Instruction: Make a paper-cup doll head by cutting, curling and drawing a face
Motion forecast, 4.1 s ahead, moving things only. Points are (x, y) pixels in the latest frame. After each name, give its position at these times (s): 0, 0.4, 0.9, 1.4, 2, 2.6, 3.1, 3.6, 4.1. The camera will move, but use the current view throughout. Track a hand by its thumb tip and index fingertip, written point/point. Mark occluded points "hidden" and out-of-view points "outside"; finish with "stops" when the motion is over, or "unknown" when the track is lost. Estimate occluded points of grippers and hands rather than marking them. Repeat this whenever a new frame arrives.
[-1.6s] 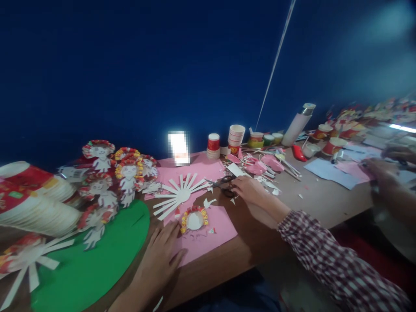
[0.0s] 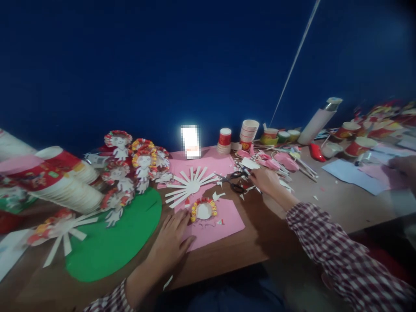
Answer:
white marker with blue band: hidden hidden hidden hidden hidden hidden hidden (204, 195) (208, 209)
left hand: (193, 235)/(191, 214) (193, 235)/(190, 212) (194, 220)/(191, 216) (197, 221)/(192, 211) (186, 195)/(188, 190) (188, 197)/(189, 193) (189, 198)/(190, 193) (196, 203)/(194, 190) (203, 211)/(205, 206)
right hand: (251, 176)/(253, 176) (250, 175)/(253, 176) (227, 195)/(225, 193) (206, 208)/(204, 196) (247, 170)/(246, 169) (249, 172)/(248, 169) (250, 173)/(252, 175) (217, 193)/(213, 192) (212, 202)/(211, 202)

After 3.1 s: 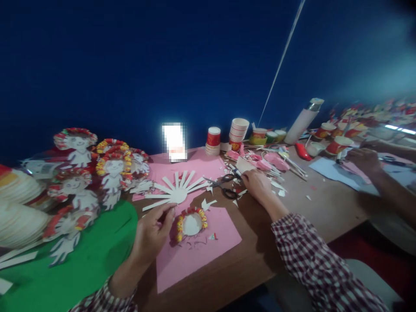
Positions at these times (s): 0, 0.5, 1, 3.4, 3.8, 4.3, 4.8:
white marker with blue band: hidden (193, 207) (197, 223) (237, 210) (222, 228) hidden hidden
left hand: (174, 212)/(175, 205) (182, 218)/(180, 202) (192, 227)/(193, 221) (155, 261)/(161, 286) (197, 242)/(204, 263) (174, 252)/(178, 237) (184, 251)/(187, 240)
right hand: (243, 176)/(244, 178) (208, 202)/(203, 201) (203, 214)/(201, 214) (227, 216)/(228, 218) (199, 249)/(196, 241) (236, 181)/(237, 174) (242, 171)/(245, 166)

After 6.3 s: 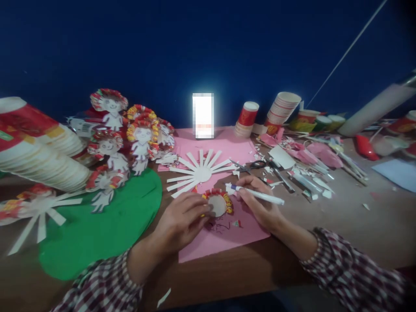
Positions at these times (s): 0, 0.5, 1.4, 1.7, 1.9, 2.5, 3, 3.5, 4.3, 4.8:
white marker with blue band: (259, 195) (256, 199) (250, 204) (251, 202) (252, 203) (252, 191) (255, 192) (254, 198) (251, 201) (239, 214)
left hand: (205, 216)/(212, 209) (197, 209)/(203, 198) (204, 214)/(205, 200) (203, 213)/(204, 198) (205, 218)/(208, 205) (216, 232)/(217, 224) (218, 246)/(221, 244) (218, 238)/(216, 236) (207, 225)/(210, 217) (207, 222)/(209, 217)
right hand: (239, 188)/(237, 186) (238, 189)/(233, 184) (233, 193)/(227, 189) (235, 194)/(230, 188) (234, 194)/(230, 187) (235, 193)/(230, 191) (237, 194)/(235, 192) (236, 197)/(237, 198) (235, 202)/(234, 201) (227, 212)/(222, 209)

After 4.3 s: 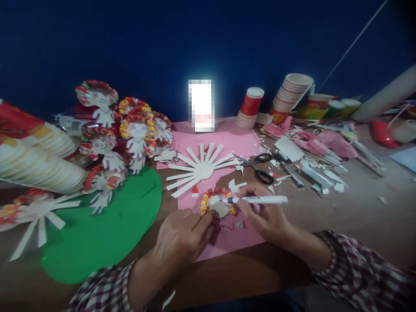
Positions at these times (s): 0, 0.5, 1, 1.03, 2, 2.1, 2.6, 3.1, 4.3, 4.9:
white marker with blue band: (257, 200) (244, 214) (242, 216) (242, 216) (242, 214) (242, 214) stops
right hand: (239, 202)/(239, 200) (231, 212)/(226, 210) (230, 215)/(222, 210) (230, 216)/(222, 210) (229, 213)/(226, 208) (228, 213)/(225, 208) stops

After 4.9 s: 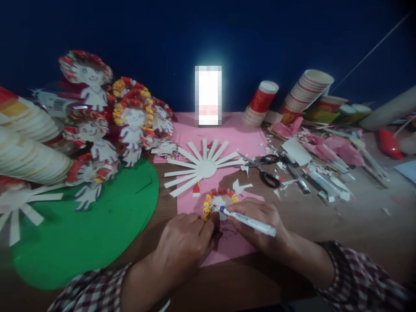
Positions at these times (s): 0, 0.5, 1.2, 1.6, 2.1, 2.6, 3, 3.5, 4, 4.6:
white marker with blue band: (246, 220) (247, 220) (249, 219) (249, 216) (263, 206) (259, 207) (264, 208) (260, 213) stops
left hand: (215, 229)/(213, 225) (216, 229)/(214, 222) (215, 230)/(212, 228) (216, 229)/(213, 226) (216, 230)/(215, 220) (216, 230)/(216, 216) (217, 231)/(218, 213) (217, 231)/(215, 222) (217, 231)/(216, 219) (217, 231)/(216, 218)
right hand: (232, 219)/(227, 212) (231, 218)/(228, 213) (234, 216)/(232, 212) (233, 213)/(232, 211) (244, 206)/(242, 203) (243, 206)/(242, 207) (244, 205)/(246, 208) (242, 208)/(241, 209) stops

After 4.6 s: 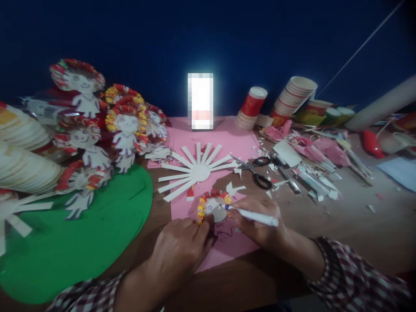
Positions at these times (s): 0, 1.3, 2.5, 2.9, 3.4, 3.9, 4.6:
white marker with blue band: (250, 215) (249, 214) (250, 213) (251, 212) (249, 211) (255, 208) (257, 197)
right hand: (235, 210)/(234, 212) (232, 210)/(233, 211) (233, 209)/(234, 212) (235, 208)/(235, 211) (233, 207)/(234, 209) (240, 205)/(237, 204) (239, 198)/(238, 198)

